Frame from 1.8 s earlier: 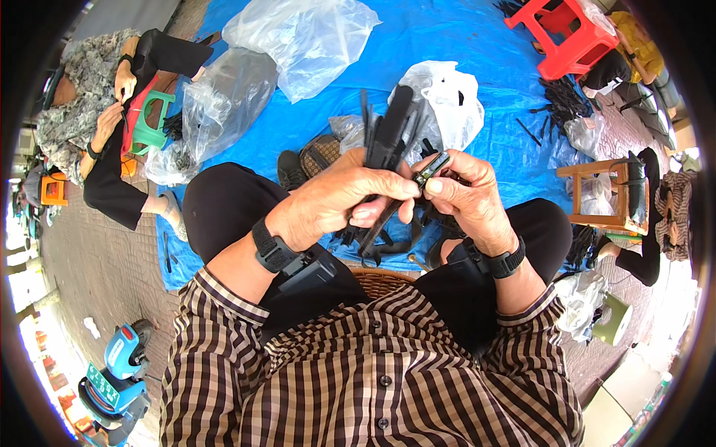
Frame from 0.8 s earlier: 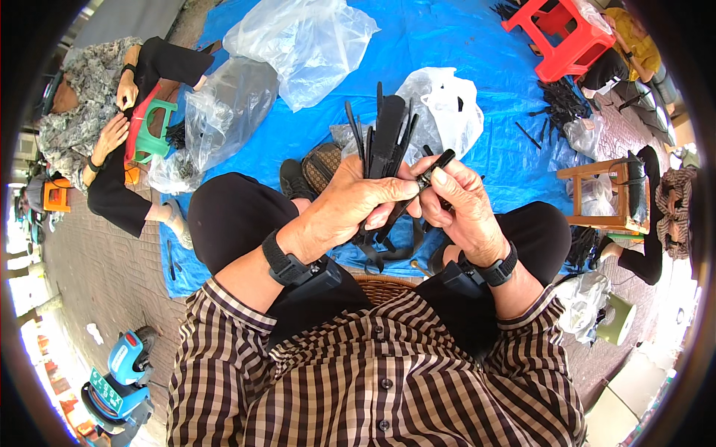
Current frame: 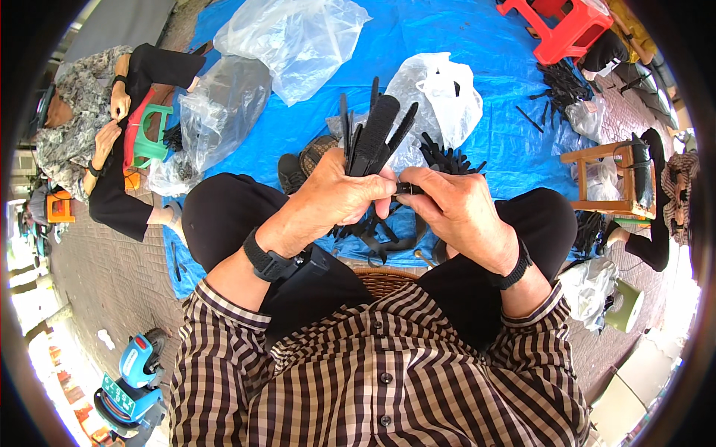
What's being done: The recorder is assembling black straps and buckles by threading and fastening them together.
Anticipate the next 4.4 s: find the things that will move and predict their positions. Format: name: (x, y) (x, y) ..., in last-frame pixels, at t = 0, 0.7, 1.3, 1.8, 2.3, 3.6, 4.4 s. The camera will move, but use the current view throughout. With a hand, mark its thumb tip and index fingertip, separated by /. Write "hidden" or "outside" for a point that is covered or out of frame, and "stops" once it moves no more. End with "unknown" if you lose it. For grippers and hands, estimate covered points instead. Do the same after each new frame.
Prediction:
bundle of black straps: (370, 145) (347, 148) (373, 165) (365, 165) (366, 169) (378, 175) (375, 175)
black strap with metal buckle: (407, 189) (408, 202) (412, 219) (413, 224) (416, 227) (419, 227) (420, 234)
left hand: (396, 182)/(392, 184) (386, 197)/(386, 195) (404, 216)/(395, 215) (403, 221)/(398, 219) (402, 223)/(400, 219) (413, 227)/(406, 224) (409, 230)/(407, 228)
right hand: (409, 201)/(415, 186) (411, 219)/(413, 197) (413, 226)/(419, 210) (416, 240)/(415, 215) (415, 243)/(414, 211) (422, 237)/(440, 230) (417, 252)/(421, 226)

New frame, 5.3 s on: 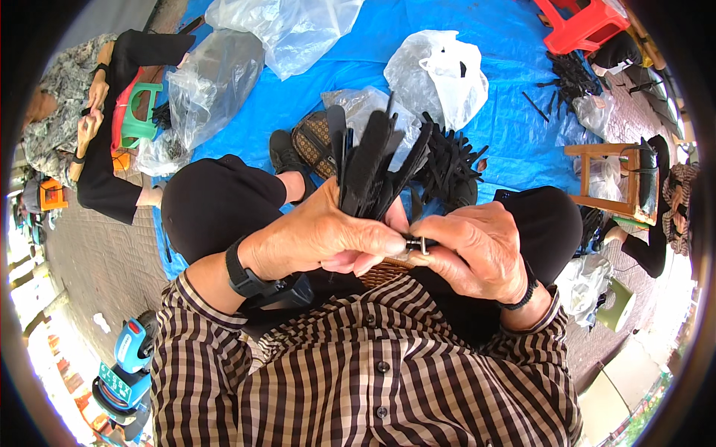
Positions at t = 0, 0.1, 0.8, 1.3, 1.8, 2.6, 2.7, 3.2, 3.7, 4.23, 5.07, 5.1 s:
bundle of black straps: (368, 170) (365, 167) (375, 175) (368, 172) (389, 192) (383, 175) (383, 172) (381, 157) (321, 114) (370, 139) (378, 149) (378, 148)
black strap with metal buckle: (418, 244) (418, 240) (411, 243) (411, 216) (407, 223) (401, 233) (402, 227) (402, 198) (425, 178) (429, 156) (428, 141) (429, 141)
left hand: (409, 242)/(399, 235) (402, 239)/(397, 234) (409, 239)/(397, 237) (399, 220)/(390, 213) (395, 221)/(388, 220) (394, 228)/(391, 231) (393, 226)/(392, 226) (401, 201)/(389, 202) (370, 150)/(392, 171) (407, 187)/(406, 191) (400, 166)/(392, 175) (399, 168)/(392, 178)
right hand: (416, 258)/(420, 224) (416, 254)/(420, 219) (418, 251)/(416, 222) (425, 232)/(417, 201) (413, 228)/(413, 215) (406, 233)/(415, 230) (407, 229)/(415, 225) (408, 208)/(414, 206) (435, 170)/(426, 179) (432, 171)/(422, 175) (438, 148)/(427, 140) (438, 147)/(428, 139)

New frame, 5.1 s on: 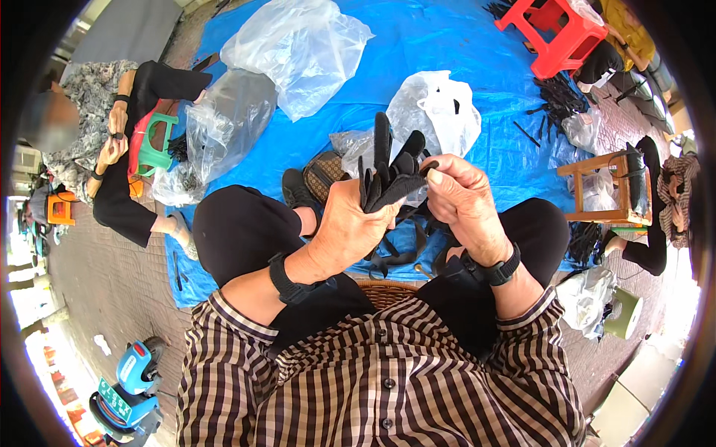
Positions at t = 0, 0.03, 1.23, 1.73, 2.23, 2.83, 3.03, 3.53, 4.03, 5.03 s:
bundle of black straps: (386, 179) (387, 178) (380, 171) (382, 173) (381, 197) (369, 213) (373, 220) (366, 229) (366, 239) (367, 226)
black strap with metal buckle: (427, 170) (428, 170) (413, 180) (411, 182) (417, 190) (411, 207) (414, 209) (415, 221) (417, 231) (408, 241)
left hand: (405, 192)/(399, 201) (405, 194)/(399, 203) (399, 194)/(395, 181) (404, 194)/(402, 184) (402, 206)/(401, 193) (404, 226)/(403, 208) (401, 226)/(401, 209) (404, 243)/(404, 228) (407, 250)/(409, 238) (409, 248)/(402, 238)
right hand: (436, 175)/(427, 169) (436, 175)/(427, 168) (427, 176)/(426, 186) (428, 177)/(426, 190) (429, 175)/(423, 185) (422, 200)/(410, 199) (419, 208)/(416, 194) (429, 200)/(428, 207) (416, 208)/(415, 217) (415, 223)/(420, 223)

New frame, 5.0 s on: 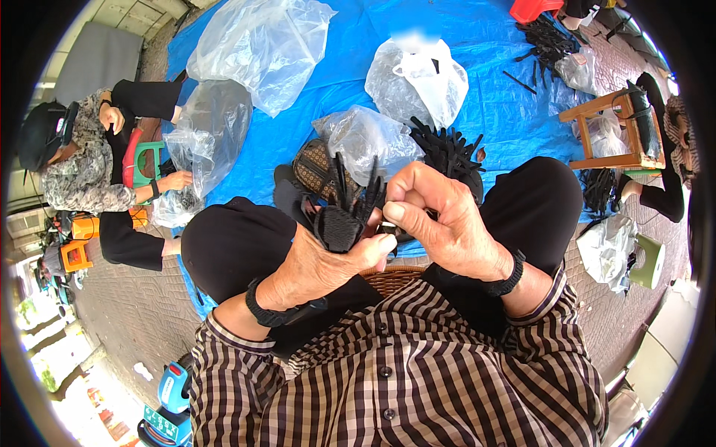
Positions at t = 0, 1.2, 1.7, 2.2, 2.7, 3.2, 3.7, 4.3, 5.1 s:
bundle of black straps: (339, 221) (433, 154) (413, 124) (390, 93) (394, 88) (398, 84) (402, 80) (336, 140) (316, 184)
black strap with metal buckle: (387, 229) hidden hidden hidden hidden hidden hidden hidden (395, 202)
left hand: (389, 237)/(381, 226) (439, 189)/(431, 179) (438, 157)/(431, 155) (433, 157)/(429, 158) (442, 149)/(443, 160) (438, 151)/(432, 155) (428, 136)/(425, 139) (369, 161)/(377, 168) (384, 201)/(385, 183)
right hand: (389, 209)/(397, 207) (401, 148)/(404, 125) (370, 150)/(372, 133) (421, 138)/(419, 130) (449, 139)/(466, 153) (440, 117)/(452, 132) (437, 124)/(432, 134) (394, 156)/(390, 162) (407, 166)/(408, 188)

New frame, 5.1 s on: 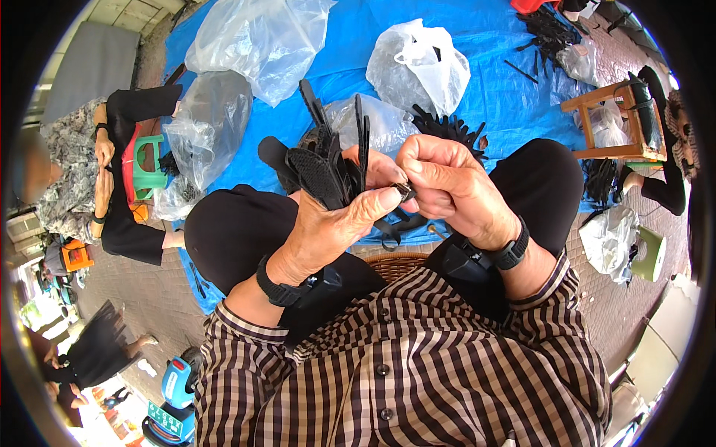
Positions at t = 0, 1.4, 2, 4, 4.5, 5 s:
bundle of black straps: (324, 173) (350, 170) (359, 166) (345, 198) (342, 200) (374, 211)
black strap with metal buckle: (404, 191) (408, 189) (401, 186) (398, 187) (386, 174) (395, 173)
left hand: (393, 190)/(393, 172) (404, 205)/(396, 196) (402, 202)/(392, 209) (390, 206)/(387, 196) (380, 201)/(375, 191) (392, 206)/(389, 196)
right hand: (416, 155)/(417, 177) (416, 149)/(417, 170) (410, 151)/(422, 191) (417, 159)/(416, 188) (392, 189)/(399, 185) (397, 187)/(405, 178)

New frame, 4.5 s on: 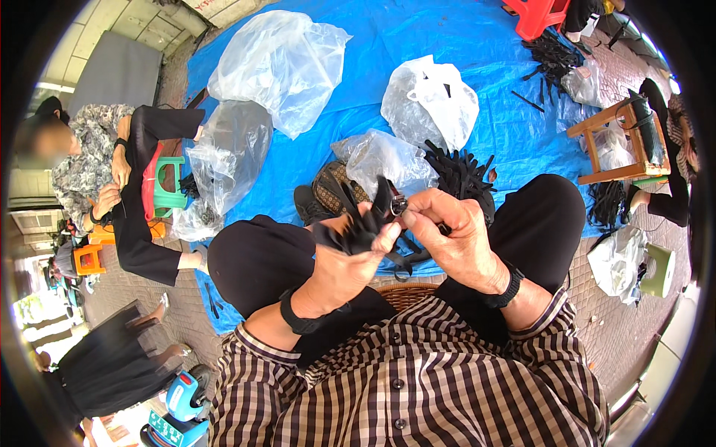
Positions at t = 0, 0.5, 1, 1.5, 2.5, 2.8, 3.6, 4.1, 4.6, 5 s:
bundle of black straps: (358, 229) (387, 239) (339, 197) (345, 189) (400, 171) (407, 154) (368, 141) (349, 163) (386, 172) (337, 172)
black strap with metal buckle: (398, 206) (407, 205) (402, 213) (406, 219) hidden hidden hidden hidden hidden (388, 174)
left hand: (393, 230)/(388, 221) (404, 235)/(401, 226) (387, 213)/(395, 199) (394, 225)/(392, 214) (422, 205)/(418, 203) (430, 196)/(425, 203) (411, 178)/(412, 186) (376, 177)/(376, 173) (394, 192)/(393, 188) (376, 186)/(378, 187)
right hand: (404, 219)/(410, 216) (408, 218)/(416, 209) (411, 225)/(407, 211) (418, 223)/(415, 216) (433, 189)/(425, 194) (425, 199)/(423, 196) (423, 171)/(430, 181) (442, 150)/(454, 164) (403, 166)/(416, 178) (409, 146)/(404, 168)

